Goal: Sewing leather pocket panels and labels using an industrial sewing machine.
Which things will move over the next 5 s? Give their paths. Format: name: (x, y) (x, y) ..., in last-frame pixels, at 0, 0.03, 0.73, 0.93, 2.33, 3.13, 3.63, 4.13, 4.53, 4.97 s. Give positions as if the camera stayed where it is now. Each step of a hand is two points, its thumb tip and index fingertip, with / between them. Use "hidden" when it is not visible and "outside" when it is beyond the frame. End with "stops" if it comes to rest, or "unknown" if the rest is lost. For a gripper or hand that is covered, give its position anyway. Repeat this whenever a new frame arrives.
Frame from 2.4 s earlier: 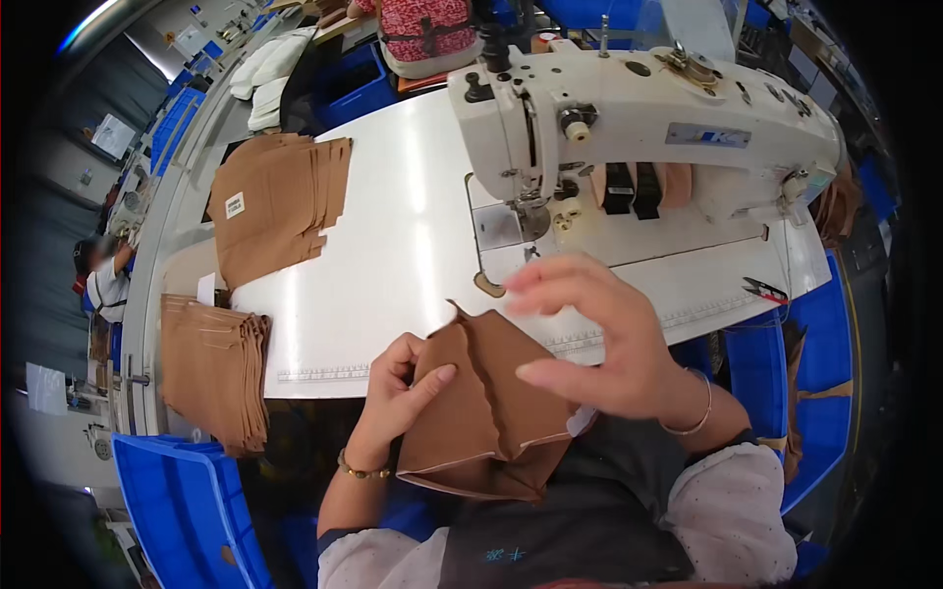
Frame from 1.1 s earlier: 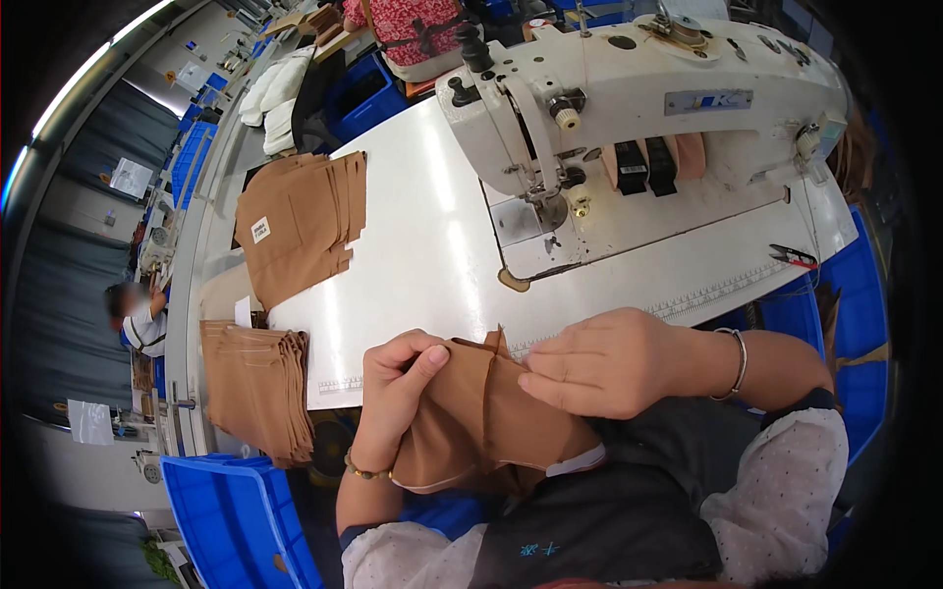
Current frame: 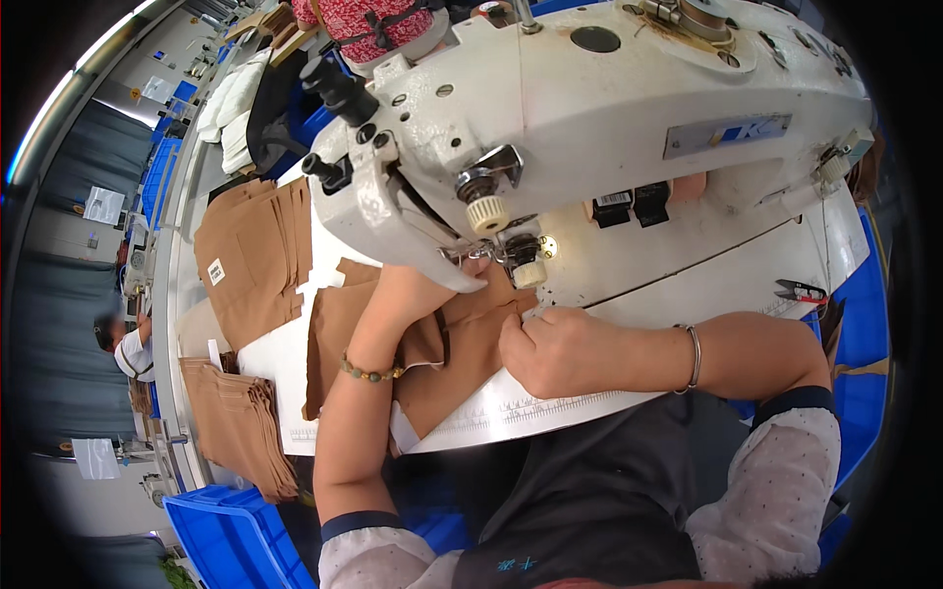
sewn brown fabric pouch: (430, 350) (430, 349) (431, 343) (378, 332) (387, 319) (356, 288) (350, 286) (386, 313) (339, 308) (371, 305)
left hand: (476, 268)/(466, 251) (477, 266)/(466, 246) (474, 253)/(463, 230) (489, 347)/(467, 300) (489, 327)/(502, 291) (470, 259)/(461, 262) (463, 277)/(461, 266) (293, 306)/(282, 307) (347, 428)/(323, 415) (418, 323)/(404, 313)
right hand: (530, 356)/(536, 345) (530, 353)/(536, 343) (528, 332)/(535, 325) (518, 329)/(525, 324) (536, 356)/(529, 329) (524, 315)/(520, 296) (532, 316)/(512, 288) (530, 305)/(512, 277) stops

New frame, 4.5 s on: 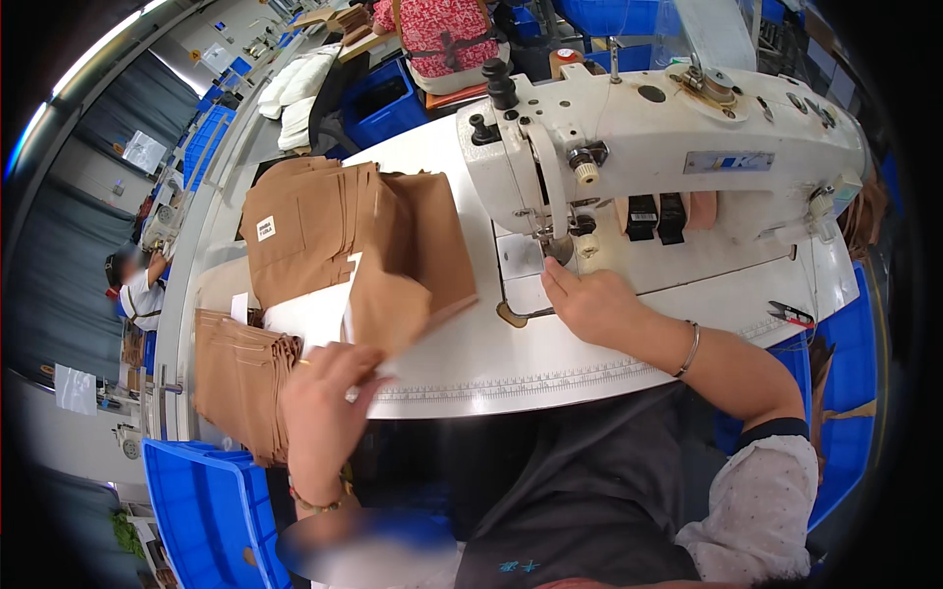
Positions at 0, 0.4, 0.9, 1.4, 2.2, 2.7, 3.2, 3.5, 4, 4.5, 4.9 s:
sewn brown fabric pouch: (408, 265) (425, 278) (480, 376) (484, 410) (481, 404) (326, 362) (472, 330) (478, 325) (475, 318) (435, 299) (440, 305)
left hand: (386, 379)/(368, 360) (464, 301)/(452, 291) (457, 373)/(450, 359) (430, 377)/(398, 359) (407, 341)/(408, 340) (330, 258)/(327, 255) (525, 263)/(521, 253) (525, 261)/(516, 245) (517, 251)/(518, 228) (534, 306)/(543, 275) (523, 313)/(540, 280)
right hand: (563, 298)/(550, 276) (563, 297)/(552, 276) (479, 357)/(479, 331) (508, 369)/(519, 365) (517, 396)/(496, 380) (443, 400)/(429, 377) (560, 346)/(569, 339) (561, 346)/(565, 335) (563, 326)/(573, 324) (563, 324)/(556, 308) (563, 335)/(557, 314)

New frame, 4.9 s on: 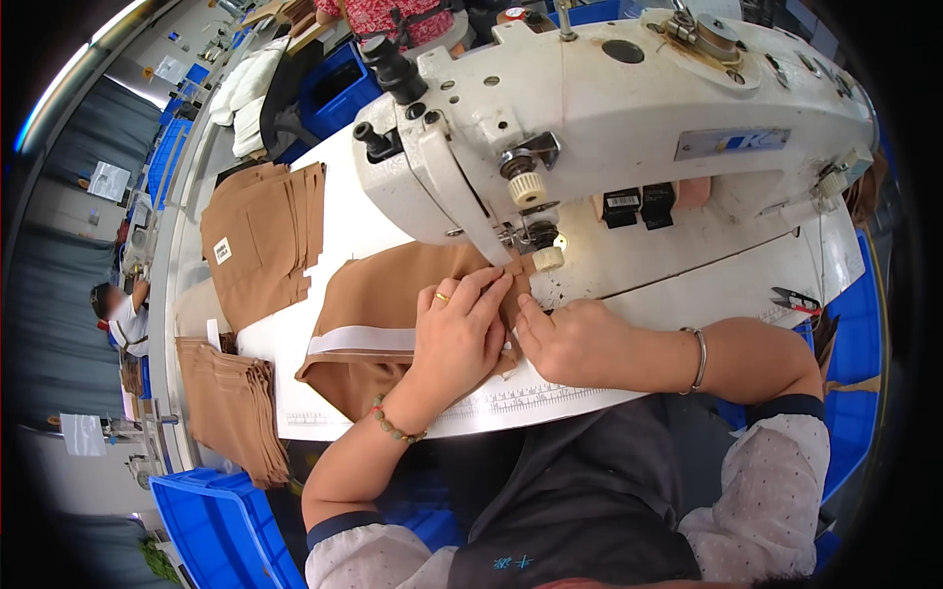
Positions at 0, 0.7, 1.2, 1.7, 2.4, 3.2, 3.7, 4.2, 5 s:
sewn brown fabric pouch: (398, 321) (374, 286) (368, 283) (391, 386) (422, 389) (472, 362) (610, 406) (868, 424) (815, 390)
left hand: (492, 318)/(507, 281) (480, 252)/(474, 255) (476, 250)/(469, 254) (270, 405)/(257, 379) (287, 389)/(280, 373) (352, 357)/(323, 353) (343, 351)/(317, 337) (348, 348)/(330, 340) (344, 353)/(332, 345)
right hand: (539, 339)/(530, 317) (533, 303)/(520, 276) (530, 300)/(531, 288) (534, 350)/(516, 339) (566, 311)/(555, 306) (610, 327)/(617, 311) (591, 444)/(578, 421) unknown

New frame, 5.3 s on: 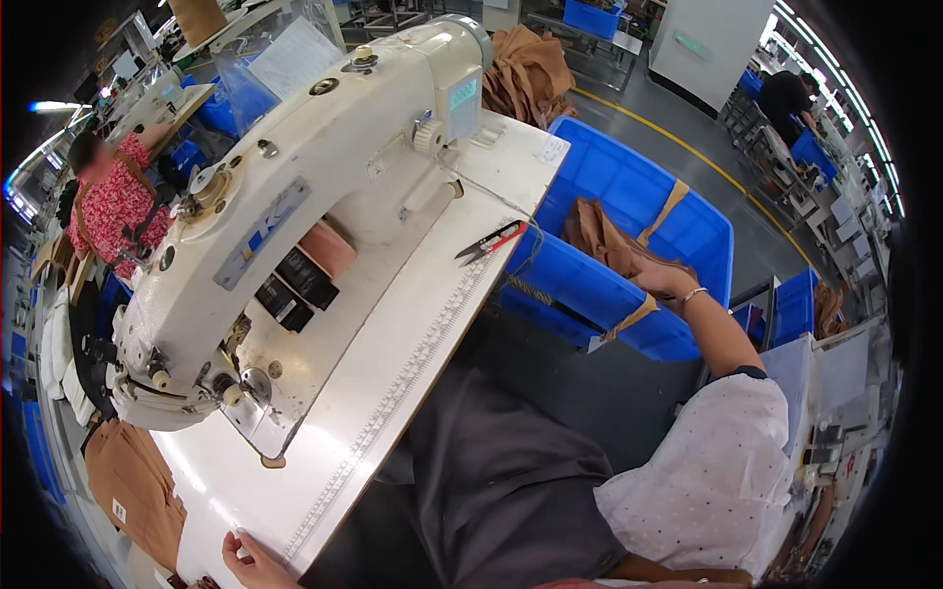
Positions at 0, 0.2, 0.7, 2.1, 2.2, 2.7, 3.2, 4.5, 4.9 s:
brown pocket panel with white logo label: (139, 501) (139, 501) (139, 501) (266, 505) (264, 509) (270, 506) (268, 511) hidden hidden
plain brown fabric panel: outside outside outside outside outside outside outside (260, 513) (246, 509)
left hand: (240, 535)/(231, 536) (241, 534)/(232, 536) (224, 540)/(214, 536) (278, 544)/(260, 531) (231, 581)/(217, 578) outside (193, 555)/(205, 561) (275, 471)/(255, 466) (264, 437)/(250, 434)
right hand: (618, 287)/(614, 263) (601, 261)/(608, 217) (600, 238)/(591, 206) (344, 515)/(305, 498) (340, 509)/(303, 489) (337, 501)/(294, 477) (340, 511)/(294, 487) (282, 438)/(292, 436) (271, 431)/(280, 436)

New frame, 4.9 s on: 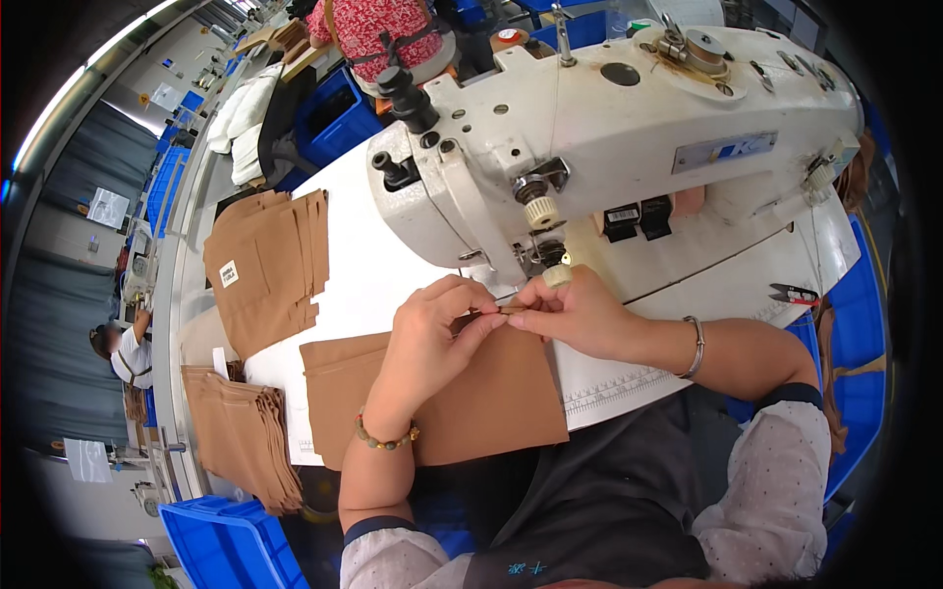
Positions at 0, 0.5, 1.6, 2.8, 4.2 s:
plain brown fabric panel: (442, 395) (463, 405) (443, 401) stops
left hand: (498, 318)/(487, 306) (457, 300)/(459, 307) (500, 323)/(499, 318) (506, 326)/(495, 319) (506, 334)/(498, 333)
right hand: (512, 317)/(510, 326) (504, 338)/(501, 328) (525, 325)/(523, 320) (518, 335)/(526, 328) (524, 343)/(527, 339)

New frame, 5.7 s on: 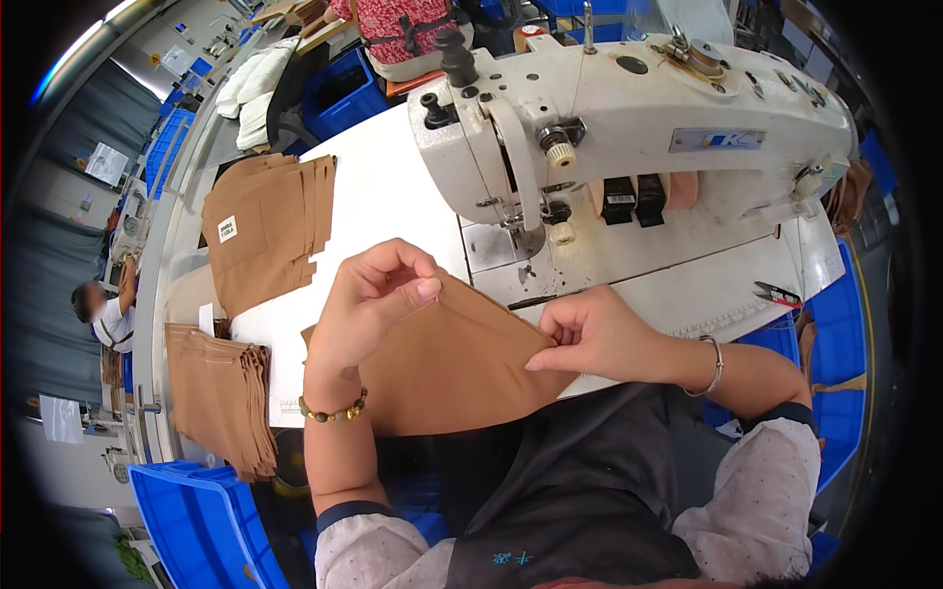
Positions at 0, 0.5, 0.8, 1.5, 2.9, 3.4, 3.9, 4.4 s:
plain brown fabric panel: (435, 365) (339, 372) (411, 367) (422, 349) (432, 347) stops
left hand: (440, 290)/(431, 284) (306, 276)/(300, 279) (481, 275)/(482, 269) (512, 262)/(509, 264) (511, 243)/(498, 229) (512, 241)/(508, 217) stops
right hand: (534, 368)/(549, 360) (403, 420)/(429, 416) (483, 392)/(505, 393) (537, 297)/(540, 292) (541, 282)/(545, 278) (542, 277)/(540, 270) (543, 275)/(543, 270) (538, 276)/(549, 274)

